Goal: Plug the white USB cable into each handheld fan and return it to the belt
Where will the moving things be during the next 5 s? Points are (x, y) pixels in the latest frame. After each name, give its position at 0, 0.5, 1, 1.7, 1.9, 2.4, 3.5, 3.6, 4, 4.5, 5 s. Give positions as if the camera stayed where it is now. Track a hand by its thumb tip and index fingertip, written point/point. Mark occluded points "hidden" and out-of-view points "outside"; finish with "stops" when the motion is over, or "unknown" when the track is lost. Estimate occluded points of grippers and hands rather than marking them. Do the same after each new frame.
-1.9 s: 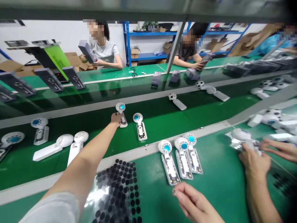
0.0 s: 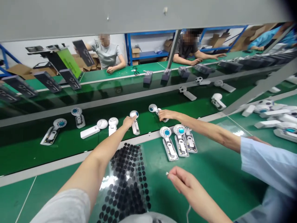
white USB cable: (168, 175) (167, 165) (162, 180) (164, 192) (164, 193) (159, 181) (174, 166) (173, 165) (157, 176) (161, 194) (160, 184)
white handheld fan: (135, 122) (164, 117) stops
white handheld fan: (113, 126) (120, 127) (152, 177) (154, 185) (153, 185) (152, 178) (153, 119) stops
white handheld fan: (94, 129) (94, 129) (94, 129) (94, 129) (94, 129) (94, 129) (130, 116) (131, 123) (143, 169) (156, 195) (156, 185)
left hand: (137, 116)/(134, 118) (122, 127)/(122, 124) (157, 155)/(159, 155) (153, 163)/(163, 162) (153, 163)/(162, 160) (164, 169)/(160, 163) (135, 120)/(132, 119) (134, 119)/(135, 122) (142, 147)/(153, 152) (160, 169)/(160, 171) (163, 166)/(158, 171)
right hand: (168, 173)/(172, 184) (168, 163)/(169, 172) (164, 183)/(167, 197) (164, 195)/(166, 204) (165, 196)/(166, 206) (158, 185)/(163, 198) (174, 165)/(176, 174) (173, 164)/(174, 172) (160, 177)/(159, 186) (162, 194)/(164, 205) (160, 185)/(163, 196)

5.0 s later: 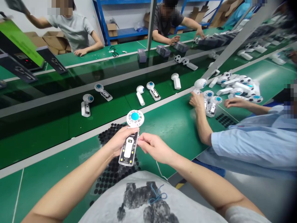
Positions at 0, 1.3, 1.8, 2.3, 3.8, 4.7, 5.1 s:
white USB cable: (138, 141) (158, 130) (151, 126) (148, 138) (166, 134) (167, 126) (158, 123)
white handheld fan: (131, 138) (162, 84) stops
white handheld fan: (103, 92) (114, 86) (134, 112) (139, 131) (134, 120) (188, 119) (188, 119)
white handheld fan: (86, 105) (86, 105) (86, 105) (86, 105) (86, 105) (124, 93) (130, 111)
left hand: (139, 129)/(137, 133) (119, 86)/(118, 87) (133, 106)/(141, 107) (148, 125)/(145, 126) (142, 116)/(138, 114) (130, 87)/(130, 88) (135, 97)/(138, 105)
right hand: (138, 141)/(141, 148) (159, 127)/(160, 135) (151, 126)/(152, 132) (148, 137)/(149, 143) (165, 134)/(169, 140) (168, 124)/(167, 129) (158, 122)/(157, 127)

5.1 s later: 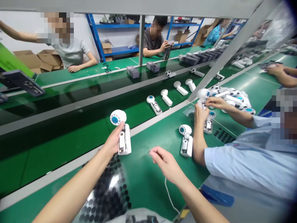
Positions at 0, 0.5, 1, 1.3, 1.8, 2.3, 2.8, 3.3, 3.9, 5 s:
white USB cable: (151, 152) (132, 184) (133, 197) (134, 195) (137, 195) (140, 193) (168, 167) (163, 171) (158, 176) hidden
white handheld fan: (121, 131) (113, 192) (116, 209) (117, 205) (124, 199) (131, 196) (124, 152) (158, 136) (159, 138) (159, 138)
left hand: (124, 121)/(128, 129) (130, 162)/(127, 164) (135, 178)/(132, 174) (135, 178)/(132, 171) (140, 176)/(138, 172) (144, 179)/(141, 178) (133, 146)/(130, 146) unknown
right hand: (151, 152)/(151, 158) (132, 185)/(134, 194) (134, 197)/(136, 207) (135, 198)/(136, 206) (137, 194)/(142, 207) (140, 194)/(146, 206) (165, 167)/(169, 174) (159, 147)/(158, 147) (148, 177)/(153, 175) unknown

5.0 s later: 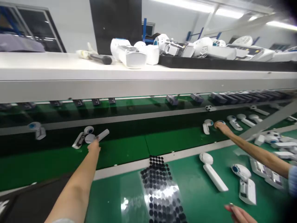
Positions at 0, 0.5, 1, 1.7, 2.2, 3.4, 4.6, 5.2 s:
white USB cable: hidden hidden (212, 199) outside outside (188, 213) (183, 214) hidden
white handheld fan: hidden (113, 131) outside hidden hidden outside (164, 210) hidden

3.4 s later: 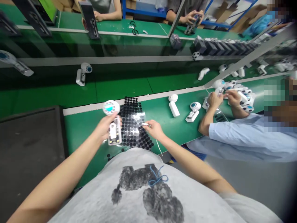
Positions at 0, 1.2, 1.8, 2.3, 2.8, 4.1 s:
white USB cable: (146, 125) (141, 125) (177, 130) (172, 139) (169, 138) (174, 133)
white handheld fan: (113, 123) (124, 120) (172, 149) (187, 167) (187, 172) hidden
left hand: (117, 113)/(118, 118) (129, 116)/(127, 119) (140, 104)/(162, 111) (139, 110)/(164, 112) (140, 111)/(163, 114) (139, 115)/(165, 120)
right hand: (144, 126)/(144, 127) (139, 125)/(139, 127) (163, 141)/(173, 151) (162, 151)/(168, 162) (160, 150)/(170, 163) (153, 157)/(169, 153)

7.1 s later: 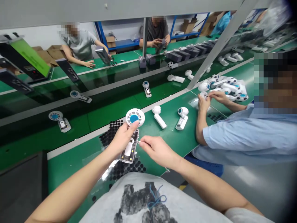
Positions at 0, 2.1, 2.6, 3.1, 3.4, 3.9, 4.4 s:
white USB cable: (140, 143) hidden hidden (138, 131) (134, 141) (137, 147) (137, 149)
white handheld fan: (131, 136) (146, 116) stops
white handheld fan: (80, 97) hidden hidden (120, 126) (123, 136) (127, 143) (129, 145)
right hand: (140, 143)/(143, 151) (179, 97)/(176, 101) (165, 105)/(163, 104) (140, 130)/(139, 137) (136, 140)/(137, 146) (138, 146)/(140, 153) (137, 150)/(141, 157)

